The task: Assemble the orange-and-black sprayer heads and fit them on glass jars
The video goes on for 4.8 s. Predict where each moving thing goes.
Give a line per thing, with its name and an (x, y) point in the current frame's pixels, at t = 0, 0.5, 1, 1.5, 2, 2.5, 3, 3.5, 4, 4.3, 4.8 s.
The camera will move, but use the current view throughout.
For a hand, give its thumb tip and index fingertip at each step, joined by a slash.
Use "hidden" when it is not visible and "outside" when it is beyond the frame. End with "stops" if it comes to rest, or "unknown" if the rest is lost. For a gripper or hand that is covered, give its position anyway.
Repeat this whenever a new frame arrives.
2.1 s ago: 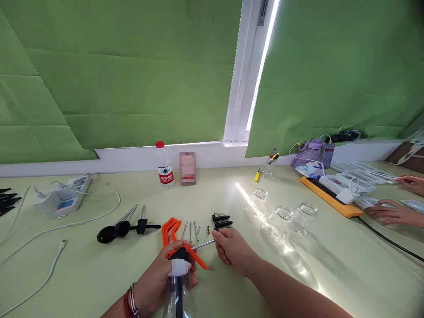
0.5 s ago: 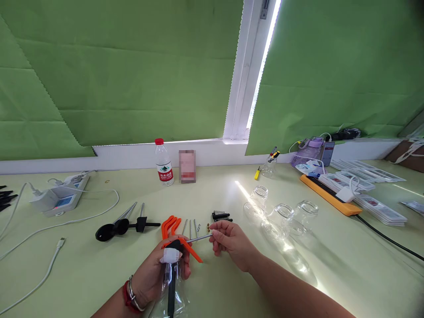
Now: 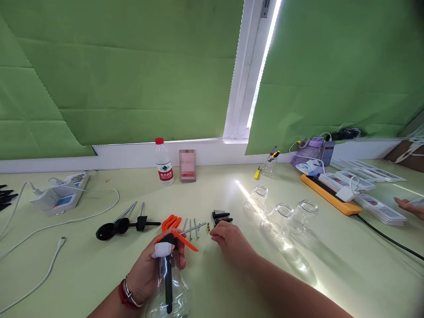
black sprayer head with metal spout: (170, 240) (167, 239) (161, 237) (172, 252) (170, 251) (178, 263) (167, 249) (174, 255) (177, 254) (179, 262) (189, 251)
clear glass jar: (169, 290) (167, 288) (193, 260) (207, 260) (204, 258) (210, 274) (278, 256) (262, 213) stops
orange trigger lever: (187, 242) (183, 239) (175, 221) (179, 226) (176, 226) (187, 233) (172, 222) (182, 228) (185, 226) (184, 236) (198, 281)
black pump cylinder: (169, 292) (169, 288) (190, 254) (200, 255) (193, 252) (196, 263) (196, 245) (203, 259) (206, 252) (204, 262) (210, 249)
left hand: (175, 247)/(184, 238) (174, 244)/(180, 237) (166, 237)/(172, 217) (180, 231)/(178, 256) (173, 232)/(176, 251) (184, 241)/(180, 260) (172, 231)/(168, 253) (179, 234)/(179, 257) (183, 230)/(182, 254) (180, 249)/(185, 239) (198, 258)/(189, 266)
right hand: (215, 237)/(211, 241) (216, 238)/(212, 241) (214, 237)/(197, 253) (211, 287)/(202, 242) (210, 286)/(197, 261) (217, 287)/(205, 261) (265, 255)/(272, 235) (265, 250)/(254, 240) (247, 243)/(232, 229) (216, 269)/(205, 257) (218, 249)/(217, 257)

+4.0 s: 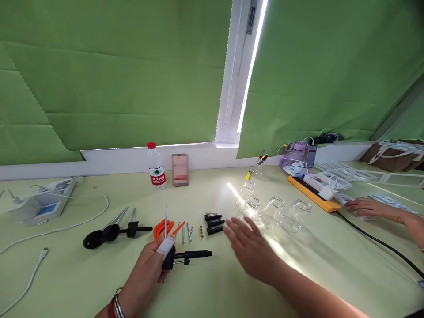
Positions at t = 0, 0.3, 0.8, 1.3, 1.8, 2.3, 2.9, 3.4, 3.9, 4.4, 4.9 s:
black sprayer head with metal spout: (169, 258) (171, 265) (181, 254) (185, 252) (185, 250) (184, 250) (183, 249) (183, 249) (183, 255) (184, 257) (187, 261)
orange trigger lever: (177, 230) (176, 239) (190, 285) (194, 279) (195, 276) (194, 275) (193, 273) (194, 273) (194, 281) (192, 289) (192, 296)
black pump cylinder: (198, 254) (196, 264) (202, 251) (198, 248) (198, 247) (199, 246) (199, 245) (200, 244) (204, 248) (216, 241) (224, 233)
thin metal pin: hidden (182, 272) hidden hidden hidden hidden hidden hidden hidden (196, 249) (199, 253)
left hand: (175, 233)/(173, 257) (172, 252)/(177, 242) (189, 261)/(181, 270) (191, 255)/(181, 270) (191, 252)/(180, 269) (189, 252)/(180, 267) (189, 251)/(180, 267) (190, 250)/(180, 267) (189, 261)/(179, 271) (188, 261)/(179, 275) (191, 268)/(181, 279)
right hand: (238, 243)/(223, 231) (207, 270)/(197, 259) (210, 250)/(209, 259) (206, 250)/(198, 245) (207, 248)/(200, 245) (207, 247)/(201, 245) (207, 246)/(203, 245) (207, 245)/(203, 241) (212, 249)/(210, 248) (219, 246)/(218, 244) (224, 233)/(224, 235)

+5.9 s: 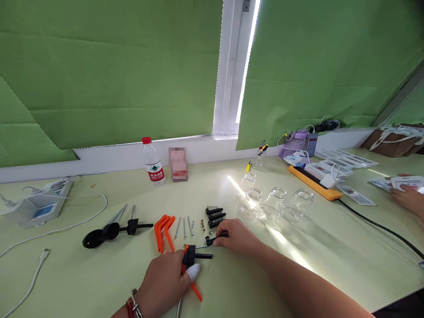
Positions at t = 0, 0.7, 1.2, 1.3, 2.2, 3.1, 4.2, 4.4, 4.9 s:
black sprayer head with metal spout: (189, 256) (193, 273) (192, 271) (191, 267) (198, 277) (201, 222) (127, 229) (103, 215) (119, 228)
orange trigger lever: (195, 290) (189, 307) (188, 310) (189, 308) (203, 268) (171, 237) (166, 234) stops
black pump cylinder: (215, 238) hidden hidden hidden (221, 232) stops
thin metal pin: (201, 247) (209, 269) (209, 267) (208, 263) (201, 260) hidden hidden hidden hidden
left hand: (195, 263)/(184, 271) (190, 288)/(187, 285) (187, 287)/(186, 284) (189, 283)/(185, 281) (182, 292)/(194, 284) (175, 241)/(179, 227) (133, 230)/(137, 212) (113, 219)/(110, 206) (125, 231)/(123, 217)
right hand: (215, 243)/(218, 240) (205, 245)/(198, 241) (205, 245)/(197, 240) (204, 243)/(195, 232) (195, 252)/(202, 256) (196, 220)/(201, 217) (194, 266)/(188, 233) (218, 259)/(208, 246) (224, 258)/(219, 261)

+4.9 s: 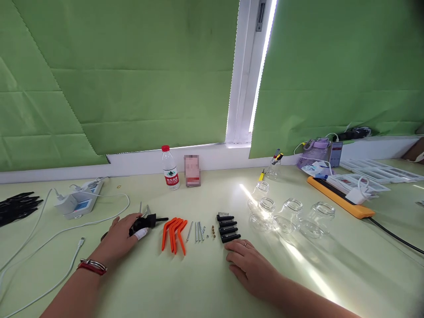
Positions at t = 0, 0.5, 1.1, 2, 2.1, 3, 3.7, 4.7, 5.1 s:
black sprayer head with metal spout: (151, 221) (151, 221) (151, 221) (151, 221) (152, 223) (157, 218) (187, 276) (194, 270) (195, 271)
brass nozzle tip: (214, 235) (214, 235) (214, 235) (214, 235) (214, 235) (213, 234) (230, 251) stops
left hand: (145, 228)/(143, 216) (187, 300)/(201, 252) outside/(231, 309) (152, 228)/(159, 210) (153, 227)/(160, 211) (163, 220)/(163, 206) (183, 291)/(195, 268) (198, 267)/(200, 269) (199, 267)/(201, 269)
right hand: (234, 265)/(229, 268) (231, 315)/(212, 272) outside/(210, 275) (217, 239)/(214, 239) (215, 236)/(213, 236) (217, 233)/(214, 238) (232, 247)/(233, 245) (227, 245)/(231, 252) (226, 245)/(232, 254)

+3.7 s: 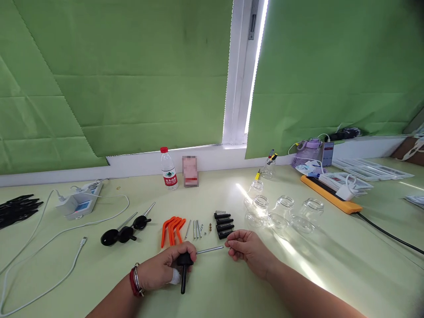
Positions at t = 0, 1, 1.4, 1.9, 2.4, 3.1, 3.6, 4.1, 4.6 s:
left hand: (182, 283)/(193, 262) (196, 261)/(198, 263) (197, 261)/(199, 263) (202, 260)/(202, 265) (201, 261)/(202, 266) (199, 259)/(199, 263) stops
right hand: (228, 242)/(230, 240) (224, 240)/(228, 246) (223, 241)/(229, 248) (225, 239)/(230, 247) (225, 234)/(232, 255) (224, 238)/(229, 255) (225, 236)/(228, 251) stops

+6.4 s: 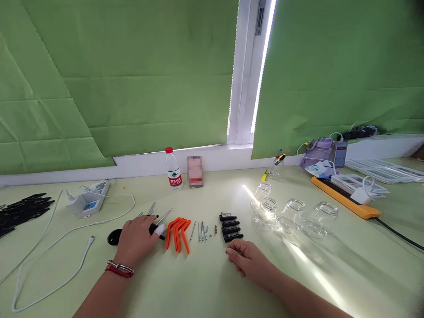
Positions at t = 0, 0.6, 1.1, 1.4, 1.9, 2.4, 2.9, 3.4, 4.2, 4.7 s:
black sprayer head with metal spout: hidden (148, 222) (140, 214) (160, 221) (178, 229) (182, 235) (192, 244) (194, 246) stops
brass nozzle tip: (215, 231) (215, 231) (215, 231) (215, 231) (212, 236) (219, 234) (228, 231) (227, 236) stops
left hand: (160, 224)/(156, 219) (142, 229)/(149, 218) (139, 217)/(141, 210) (161, 227)/(158, 206) (173, 235)/(182, 218) (176, 244)/(188, 227) (184, 254)/(198, 238) (183, 257)/(200, 239) stops
right hand: (227, 249)/(232, 260) (228, 252)/(232, 260) (229, 250)/(226, 252) (222, 232)/(221, 240) (220, 238)/(218, 245) (228, 272)/(221, 273) (230, 231)/(230, 236) (228, 234)/(227, 236) (227, 231)/(233, 247) (228, 229)/(232, 246)

